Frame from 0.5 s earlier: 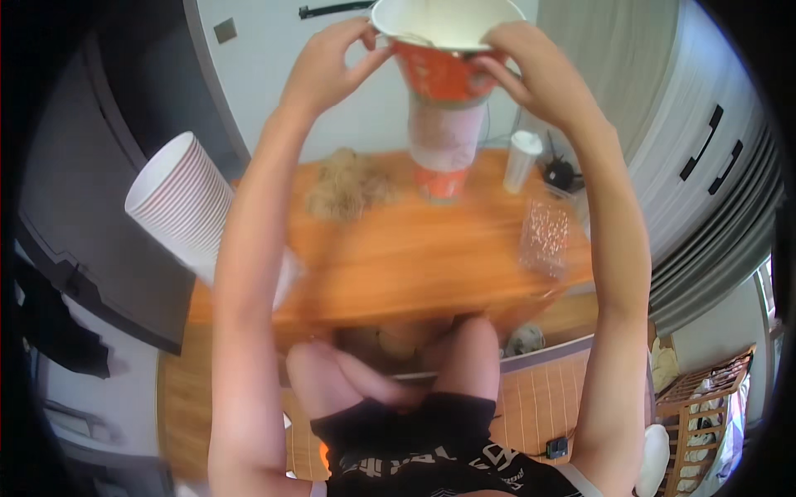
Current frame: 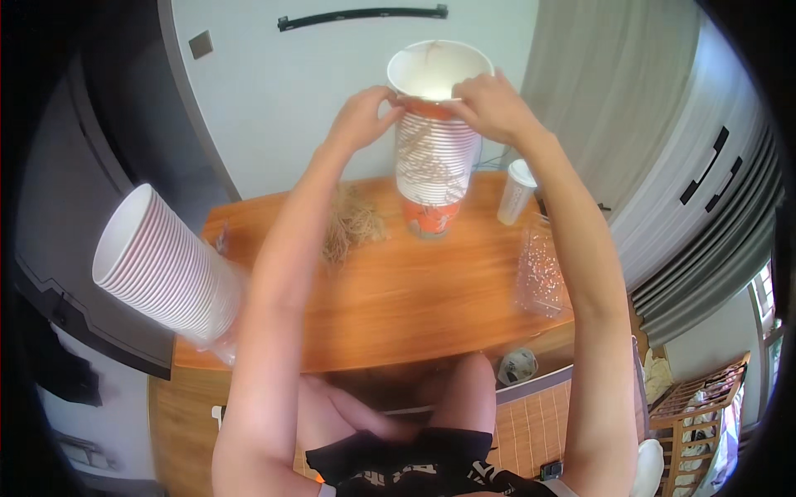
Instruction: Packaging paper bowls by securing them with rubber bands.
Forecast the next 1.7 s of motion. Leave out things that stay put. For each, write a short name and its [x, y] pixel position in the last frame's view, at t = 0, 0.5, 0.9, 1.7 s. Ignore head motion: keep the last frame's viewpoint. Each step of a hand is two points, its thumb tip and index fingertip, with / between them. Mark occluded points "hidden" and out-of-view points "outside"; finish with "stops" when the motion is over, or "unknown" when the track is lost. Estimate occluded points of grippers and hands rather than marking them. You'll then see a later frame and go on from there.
orange and white paper bowl with twine handle: [438, 80] [439, 92] [434, 107] hidden
left hand: [401, 107]/[391, 100] [396, 97]/[392, 93] [397, 141]/[394, 130] [459, 471]/[494, 467]
right hand: [448, 101]/[459, 100] [446, 80]/[452, 94] [443, 120]/[447, 128] outside

